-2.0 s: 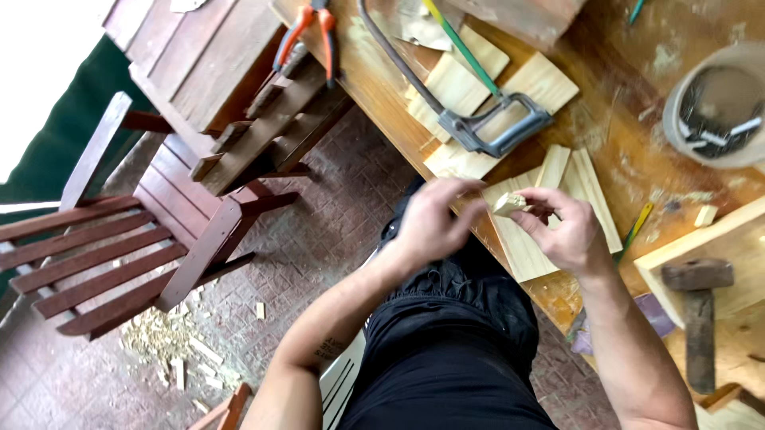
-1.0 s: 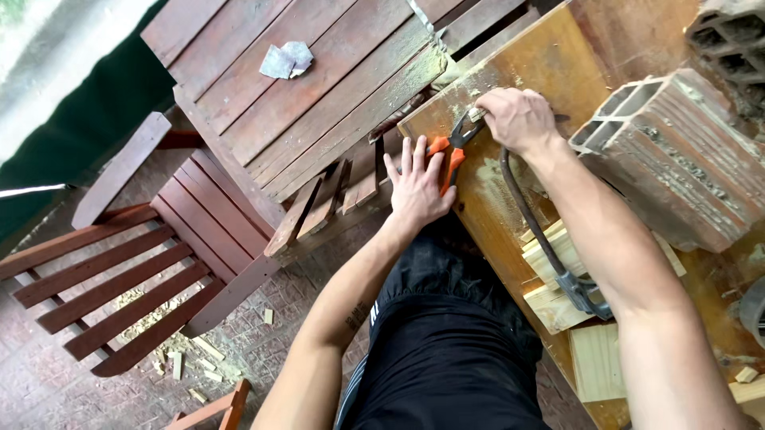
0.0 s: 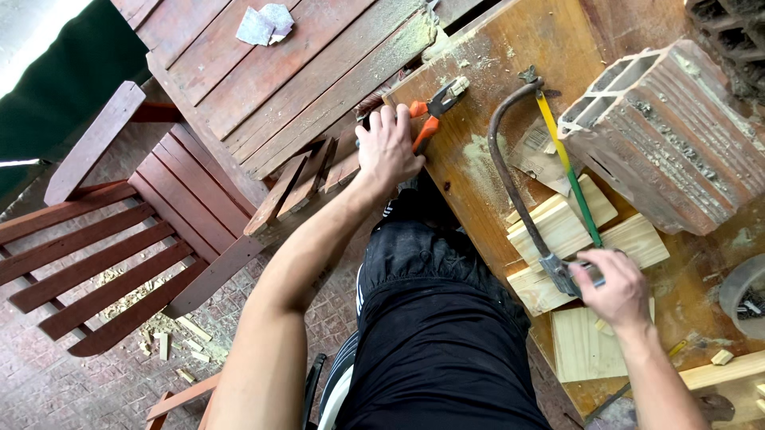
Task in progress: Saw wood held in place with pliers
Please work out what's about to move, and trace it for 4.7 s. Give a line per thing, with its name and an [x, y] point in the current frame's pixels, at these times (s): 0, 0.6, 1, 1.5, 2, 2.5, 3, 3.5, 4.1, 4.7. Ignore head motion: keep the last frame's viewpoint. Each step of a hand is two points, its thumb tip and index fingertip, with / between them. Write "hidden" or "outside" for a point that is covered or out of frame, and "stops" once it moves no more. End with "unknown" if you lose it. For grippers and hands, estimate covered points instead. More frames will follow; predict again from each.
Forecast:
small wood block: [459, 85] [443, 52] [442, 62] [440, 63] [442, 61] [442, 59] [443, 62] [455, 67] [444, 61] [446, 65]
orange-handled pliers: [427, 116] [415, 89] [416, 94] [412, 97] [412, 95] [410, 92] [412, 95] [418, 97] [410, 93] [412, 98]
hacksaw with yellow-green blade: [545, 185] [549, 185] [564, 185] [479, 106] [479, 100] [452, 72] [437, 61] [459, 66] [463, 54] [455, 49]
left hand: [418, 158]/[401, 114] [410, 131]/[391, 93] [403, 130]/[389, 101] [405, 127]/[387, 104] [400, 130]/[385, 96] [396, 128]/[385, 96] [393, 133]/[384, 93] [399, 132]/[391, 94] [392, 144]/[387, 77] [391, 139]/[382, 92]
right hand: [572, 270]/[578, 257] [576, 299]/[582, 283] [621, 318]/[616, 318] [529, 199]/[536, 209] [530, 197]/[536, 205] [490, 189]/[501, 176] [471, 157]/[483, 167] [495, 158]/[509, 171] [504, 145]/[511, 159] [498, 141]/[513, 152]

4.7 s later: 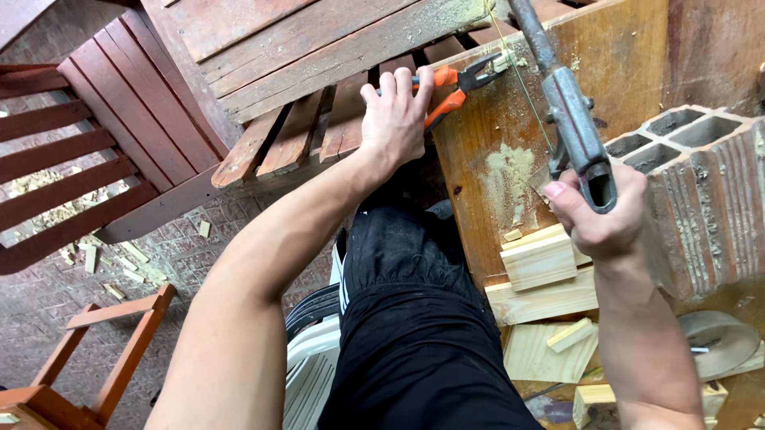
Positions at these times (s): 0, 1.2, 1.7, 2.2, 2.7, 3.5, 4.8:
small wood block: [503, 61] [514, 68] [514, 45] [514, 42] [514, 50] [514, 51] [514, 58]
orange-handled pliers: [452, 87] [459, 91] [463, 77] [463, 74] [461, 75] stops
hacksaw with yellow-green blade: [547, 72] [546, 84] [556, 63] [550, 54] [567, 113] [580, 110] [546, 76]
left hand: [413, 126]/[421, 70] [418, 131]/[432, 72] [430, 129]/[446, 48] [426, 116]/[433, 58] [426, 117]/[434, 58] [412, 110]/[434, 41] [402, 99]/[433, 43]
right hand: [550, 185]/[561, 200] [545, 189]/[555, 204] [546, 170]/[548, 190] [541, 159]/[543, 177] [576, 240]/[577, 254] [570, 237]/[579, 253] [543, 174]/[549, 203]

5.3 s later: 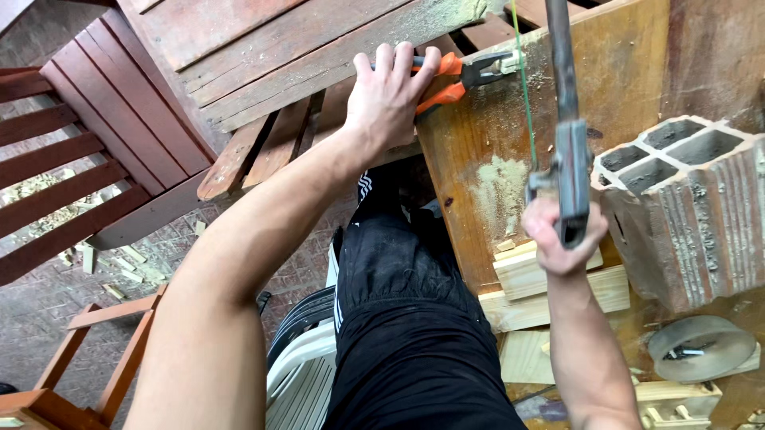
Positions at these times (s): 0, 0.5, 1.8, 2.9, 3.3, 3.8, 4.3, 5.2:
small wood block: [512, 62] [511, 60] [505, 53] [510, 65] [510, 67] [508, 69] [510, 71] [512, 79]
orange-handled pliers: [452, 78] [452, 77] [444, 74] [449, 84] [450, 87] [449, 87] [451, 89] [452, 93]
hacksaw with yellow-green blade: [551, 96] [547, 59] [537, 50] [580, 86] [557, 109] [550, 121] [542, 96] [549, 126]
left hand: [407, 111]/[428, 52] [406, 114]/[427, 52] [409, 111]/[421, 48] [417, 124]/[426, 63] [408, 132]/[427, 66] [408, 131]/[427, 65] [404, 130]/[426, 66] [412, 127]/[430, 68]
right hand: [533, 217]/[534, 236] [518, 156]/[522, 175] [511, 149]/[515, 167] [559, 208]/[565, 214] [540, 238]/[543, 250] [533, 248]/[547, 261] [522, 207]/[540, 230] [525, 238]/[535, 252]

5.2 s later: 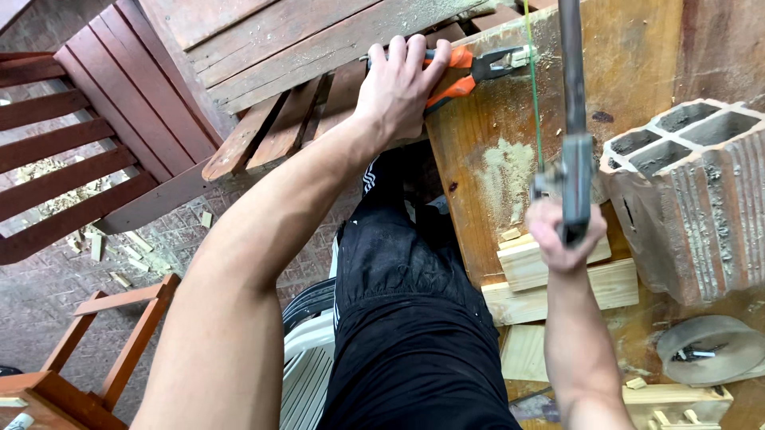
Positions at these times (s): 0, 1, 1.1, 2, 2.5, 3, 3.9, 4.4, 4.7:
small wood block: [524, 56] [519, 50] [519, 48] [522, 52] [526, 56] [521, 52] [520, 38] [526, 38] [525, 48]
hacksaw with yellow-green blade: [561, 102] [554, 92] [552, 59] [555, 66] [565, 86] [558, 106] [573, 101] [581, 98] [561, 62]
right hand: [533, 218]/[543, 233] [585, 202]/[549, 229] [525, 162]/[528, 180] [519, 166]/[525, 181] [553, 193]/[542, 216] [592, 221]/[552, 252] [544, 219]/[554, 241] [564, 213]/[571, 236] [532, 160]/[545, 189]

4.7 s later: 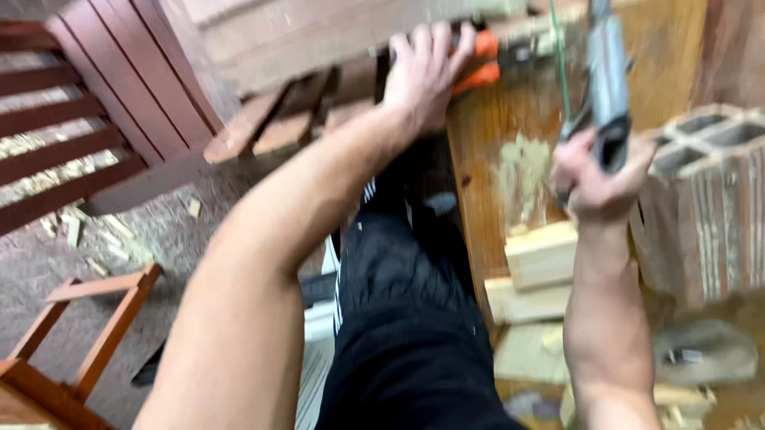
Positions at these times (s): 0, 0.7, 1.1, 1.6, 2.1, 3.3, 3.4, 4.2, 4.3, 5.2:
small wood block: [549, 43] [554, 53] [536, 77] [517, 83] [519, 84] [536, 56] [539, 64] [532, 75] [532, 74] [541, 60]
orange-handled pliers: [484, 60] [489, 62] [479, 80] [459, 81] [457, 79] [479, 82] [483, 89] [482, 104] [481, 102] [471, 88]
hacksaw with yellow-green blade: [594, 54] [594, 11] [638, 12] [726, 100] [632, 128] [592, 159] [588, 157] [562, 165] [561, 164] [572, 167]
left hand: [442, 103]/[465, 29] [431, 91]/[468, 30] [436, 68]/[482, 55] [447, 82]/[458, 57] [410, 73]/[456, 53] [441, 136]/[456, 57] [454, 146]/[463, 61] [457, 156]/[463, 78] [459, 158]/[463, 78] [445, 138]/[456, 59]
right hand: [557, 153]/[569, 183] [552, 77]/[559, 98] [633, 82]/[629, 104] [685, 263]/[686, 274] [611, 300]/[611, 309] [554, 308]/[559, 324] [543, 296]/[554, 312] [538, 293]/[539, 292] [535, 290]/[540, 286] [537, 76]/[545, 75]

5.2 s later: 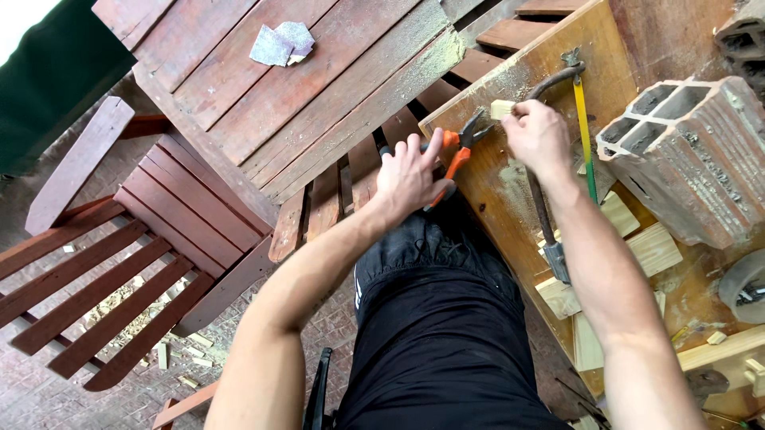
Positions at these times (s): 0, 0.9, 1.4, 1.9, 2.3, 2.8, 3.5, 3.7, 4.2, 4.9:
small wood block: [502, 110] [493, 116] [487, 92] [498, 93] [498, 93] [497, 90] [498, 91] [504, 99] [501, 93] [497, 94]
orange-handled pliers: [457, 145] [454, 134] [452, 120] [463, 120] stops
hacksaw with yellow-green blade: [562, 161] [562, 161] [562, 161] [562, 161] [570, 180] [603, 147] [534, 115] [532, 97] [531, 95] [537, 118]
left hand: [451, 186]/[438, 129] [458, 172]/[441, 116] [436, 160]/[420, 108] [440, 166]/[433, 115] [440, 163]/[438, 104] [439, 164]/[433, 111] [438, 165]/[435, 112] [440, 160]/[438, 117] [443, 168]/[437, 111] [452, 164]/[442, 101]
right hand: [504, 122]/[510, 118] [498, 118]/[497, 110] [541, 163]/[547, 148] [572, 304]/[597, 266] [597, 303]/[595, 293] [655, 275]/[660, 297] [554, 207]/[560, 218] [548, 185]/[561, 198] [552, 190]/[558, 201] [559, 218]/[559, 222]

